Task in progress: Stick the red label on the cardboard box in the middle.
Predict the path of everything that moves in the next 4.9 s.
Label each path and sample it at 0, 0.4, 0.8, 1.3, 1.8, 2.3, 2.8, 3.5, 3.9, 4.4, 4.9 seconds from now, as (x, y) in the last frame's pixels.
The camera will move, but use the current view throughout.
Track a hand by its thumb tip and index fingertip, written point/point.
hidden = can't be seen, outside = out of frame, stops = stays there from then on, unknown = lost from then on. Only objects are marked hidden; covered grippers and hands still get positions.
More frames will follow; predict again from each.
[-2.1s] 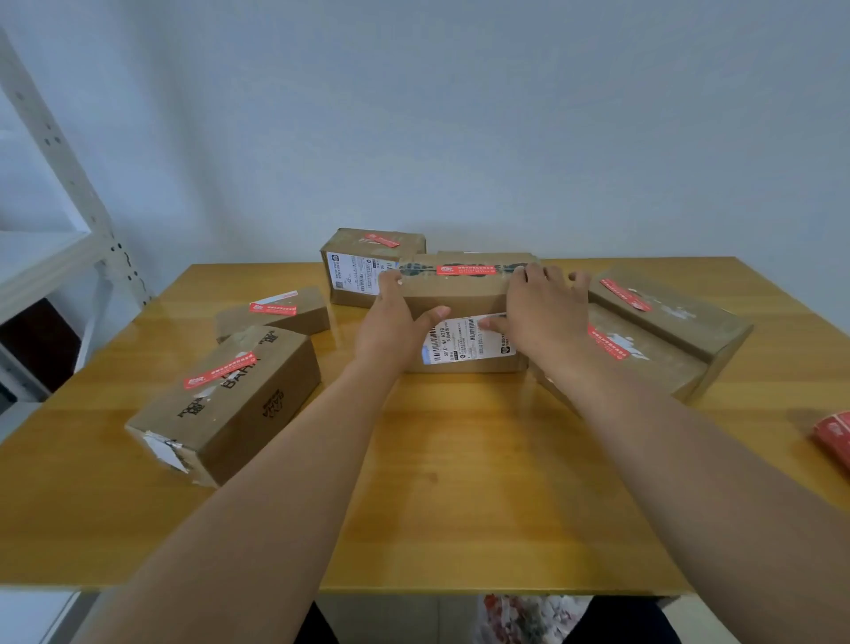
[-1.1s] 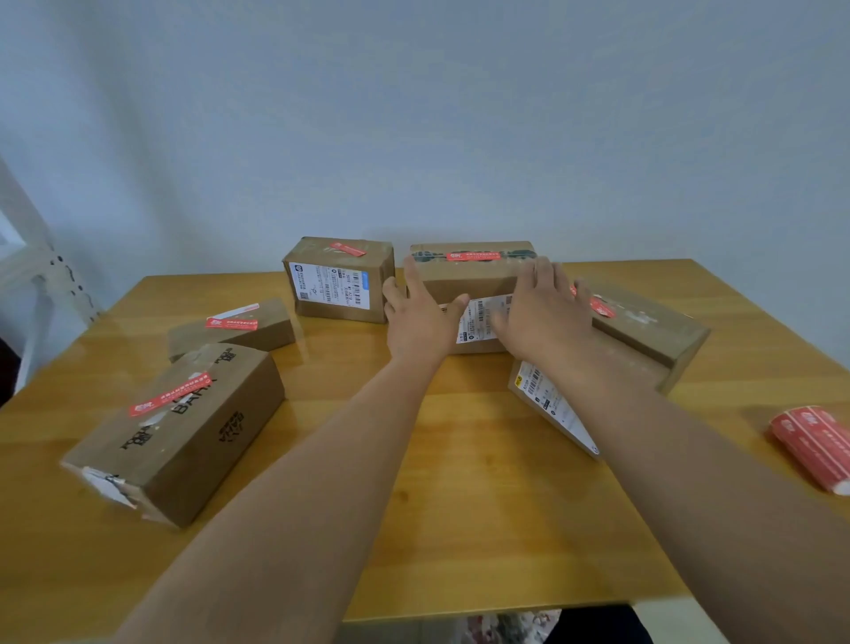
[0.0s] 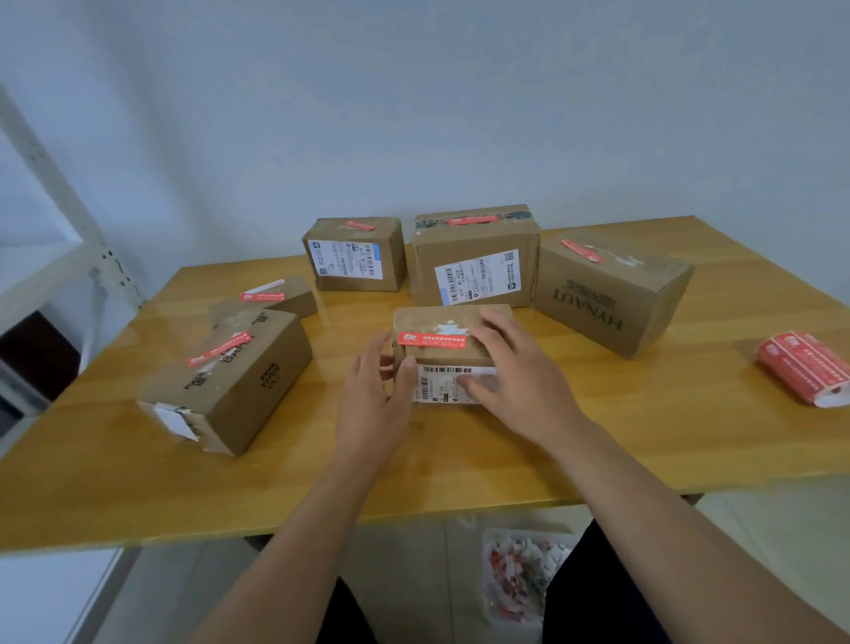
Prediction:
small cardboard box with yellow-marked shipping label: (449, 353) (391, 367) (402, 367) (415, 360) (409, 363) stops
red label sticker: (433, 340) (433, 340) (433, 340) (401, 355) (409, 350) (409, 351) (408, 349) (393, 332) (376, 326) (358, 327) (411, 310)
left hand: (411, 354)/(394, 327) (383, 357)/(374, 326) (408, 358)/(407, 326) (407, 353)/(422, 347) (414, 334)/(424, 342) (421, 338)/(420, 347) (415, 338)/(415, 344) (403, 313)/(404, 324) (391, 300)/(390, 309) (369, 288)/(368, 294) (420, 295)/(417, 280)
right hand: (460, 378)/(470, 325) (420, 386)/(435, 344) (419, 389)/(433, 347) (419, 388)/(446, 339) (423, 385)/(448, 336) (423, 385)/(450, 336) (424, 384)/(450, 335) (423, 385)/(449, 334) (424, 385)/(450, 335) (424, 385)/(450, 336) (443, 340)/(452, 312)

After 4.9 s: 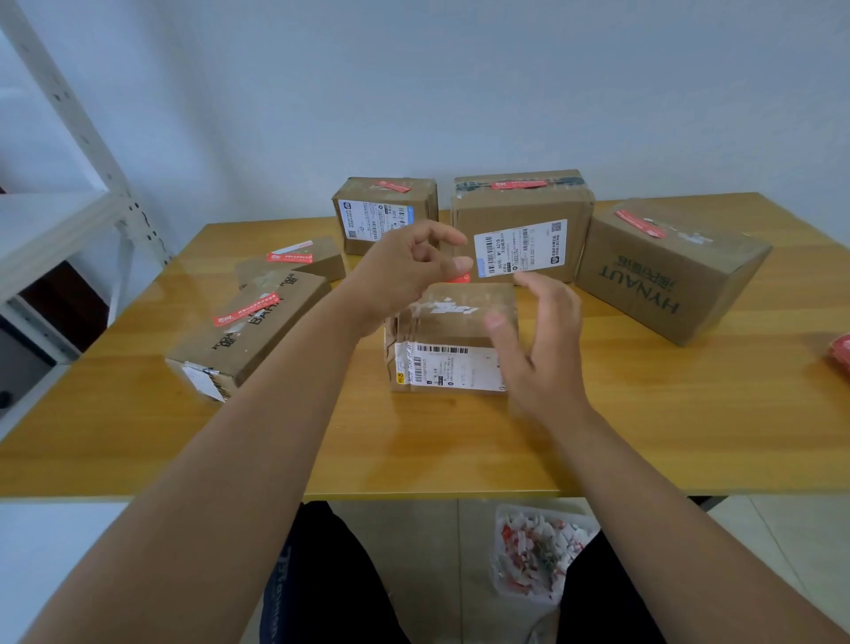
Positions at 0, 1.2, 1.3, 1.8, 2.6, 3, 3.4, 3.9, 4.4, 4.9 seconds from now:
red label sticker: (457, 277) (464, 280) (463, 281) (463, 291) (460, 295) (460, 300) stops
left hand: (470, 261)/(466, 245) (437, 268)/(435, 263) (436, 272)/(431, 276) (431, 286)/(432, 301) (435, 285)/(426, 305) (428, 286)/(428, 313) (419, 292)/(416, 321) (428, 295)/(417, 313) (424, 296)/(418, 310) (417, 301)/(420, 292)
right hand: (494, 312)/(503, 282) (493, 278)/(488, 295) (491, 279)/(487, 296) (485, 282)/(492, 305) (491, 281)/(498, 304) (491, 284)/(497, 311) (491, 285)/(496, 309) (488, 288)/(498, 307) (486, 290)/(496, 302) (490, 291)/(494, 291)

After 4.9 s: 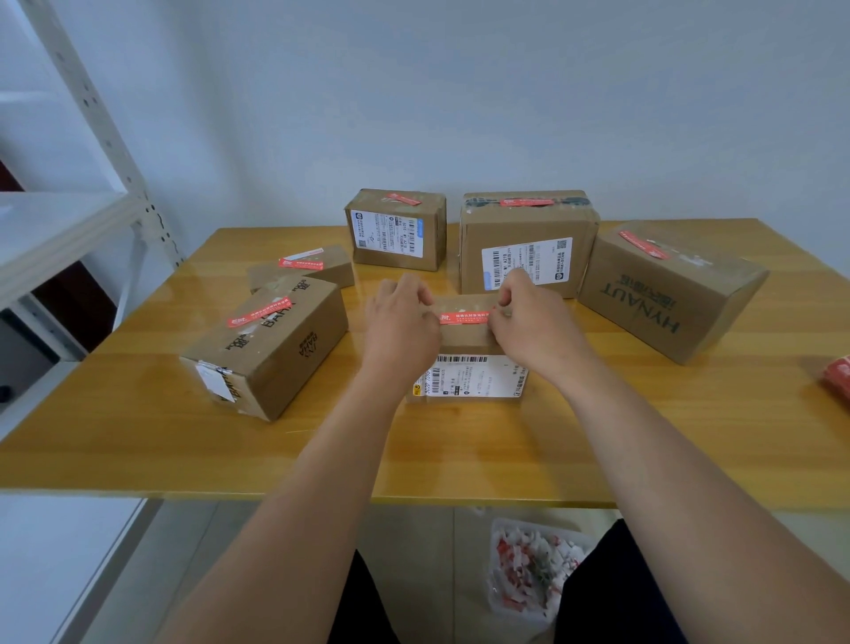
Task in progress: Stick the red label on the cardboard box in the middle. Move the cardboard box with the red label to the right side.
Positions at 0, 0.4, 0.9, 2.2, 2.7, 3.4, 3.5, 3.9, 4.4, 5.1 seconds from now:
small cardboard box with yellow-marked shipping label: (466, 349) (466, 349) (466, 349) (471, 342) (514, 309) (544, 271) stops
HYNAUT cardboard box: (672, 291) (672, 291) (672, 291) (672, 291) (672, 291) (672, 291) (672, 291) (672, 291) (656, 297) (561, 337)
red label sticker: (464, 317) (455, 313) (466, 316) (539, 247) stops
left hand: (426, 311)/(430, 302) (460, 334)/(460, 313) (467, 357)/(457, 312) (461, 356)/(424, 300) (495, 331)/(463, 281) (517, 297)/(492, 248) (517, 295)/(490, 246) (522, 292)/(486, 237) (612, 304)/(604, 254) (534, 340)/(502, 302)
right hand: (497, 303)/(501, 303) (475, 324)/(467, 310) (481, 335)/(488, 315) (475, 346)/(512, 288) (525, 338)/(573, 282) (579, 319)/(605, 273) (589, 314)/(614, 272) (610, 301)/(652, 252) (664, 325)/(672, 278) (569, 380)/(585, 307)

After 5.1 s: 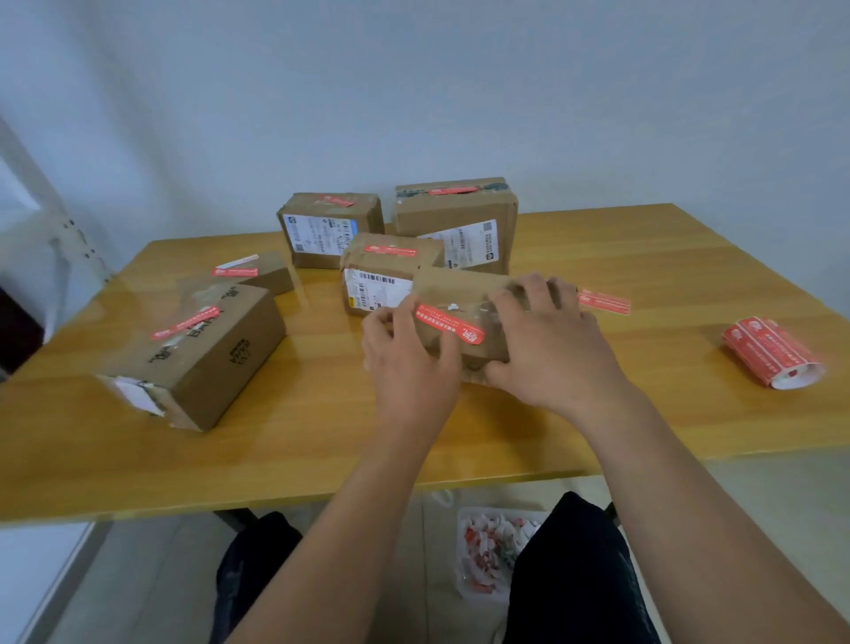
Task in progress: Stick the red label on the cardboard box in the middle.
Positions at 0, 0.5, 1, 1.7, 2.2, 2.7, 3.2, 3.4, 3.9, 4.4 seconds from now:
small cardboard box with yellow-marked shipping label: (389, 272) (389, 272) (357, 261) (374, 252) stops
HYNAUT cardboard box: (485, 325) (395, 363) (347, 347) (379, 325) stops
red label sticker: (449, 324) (449, 324) (449, 324) (449, 324) (333, 308) (331, 302) (342, 293) (339, 292) (323, 296) (326, 290)
left hand: (445, 329)/(417, 295) (340, 334)/(309, 315) (286, 327)/(259, 311) (349, 291)/(299, 281) (310, 316)/(295, 292) (317, 309)/(307, 293) (325, 299)/(332, 287) (331, 297)/(333, 290) (330, 298)/(318, 275) (330, 296)/(320, 280)
right hand: (481, 364)/(493, 294) (362, 325)/(379, 294) (382, 269)/(385, 289) (382, 261)/(380, 238) (362, 321)/(352, 307) (359, 295)/(363, 304) (361, 278)/(358, 288) (352, 269)/(349, 280) (342, 273)/(340, 269) (344, 271)/(340, 260)

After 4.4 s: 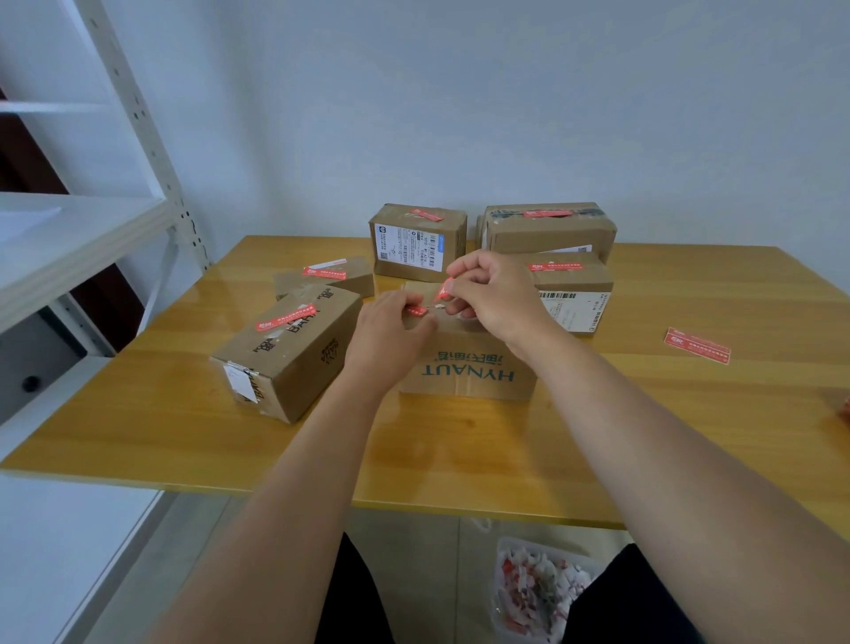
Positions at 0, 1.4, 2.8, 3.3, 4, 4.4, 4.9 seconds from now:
HYNAUT cardboard box: (466, 345) (466, 345) (466, 345) (466, 345) (473, 342) (496, 346) (580, 328)
red label sticker: (432, 303) (449, 255) (467, 307) (462, 305) (473, 307) (580, 297) (580, 297)
left hand: (433, 309)/(422, 291) (429, 252)/(434, 254) (443, 299)/(435, 307) (425, 295)/(435, 284) (464, 326)/(447, 303) (460, 322)/(434, 301) (547, 314)/(524, 294)
right hand: (451, 286)/(448, 275) (479, 252)/(478, 240) (488, 301)/(497, 312) (495, 296)/(493, 291) (480, 340)/(492, 302) (522, 318)/(529, 319) (560, 317)/(571, 307)

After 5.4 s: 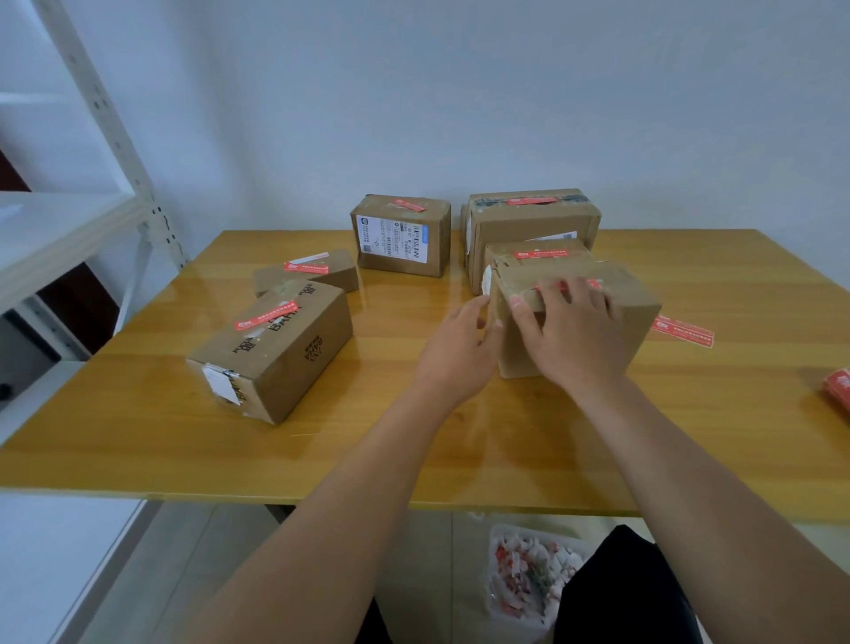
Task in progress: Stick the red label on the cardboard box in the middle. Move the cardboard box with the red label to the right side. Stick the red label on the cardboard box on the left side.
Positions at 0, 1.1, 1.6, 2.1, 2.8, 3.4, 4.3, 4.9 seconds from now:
long BAHA cardboard box: (274, 349) (274, 349) (279, 343) (346, 347) (397, 340) (393, 339) (390, 338) (393, 350)
red label sticker: (267, 316) (267, 316) (267, 316) (267, 316) (390, 321) (391, 321) (376, 313) (383, 309)
left hand: (500, 316)/(485, 288) (509, 317)/(495, 311) (273, 334)/(229, 318) (348, 370)/(316, 312) (357, 299)/(362, 303) (357, 303)/(362, 304) (355, 299)/(359, 303) (354, 295)/(350, 302)
right hand: (519, 296)/(543, 287) (520, 304)/(545, 280) (342, 343)/(349, 305) (400, 347)/(416, 312) (418, 338)/(449, 305) (419, 338)/(438, 310) (403, 338)/(416, 319) (398, 300)/(423, 340)

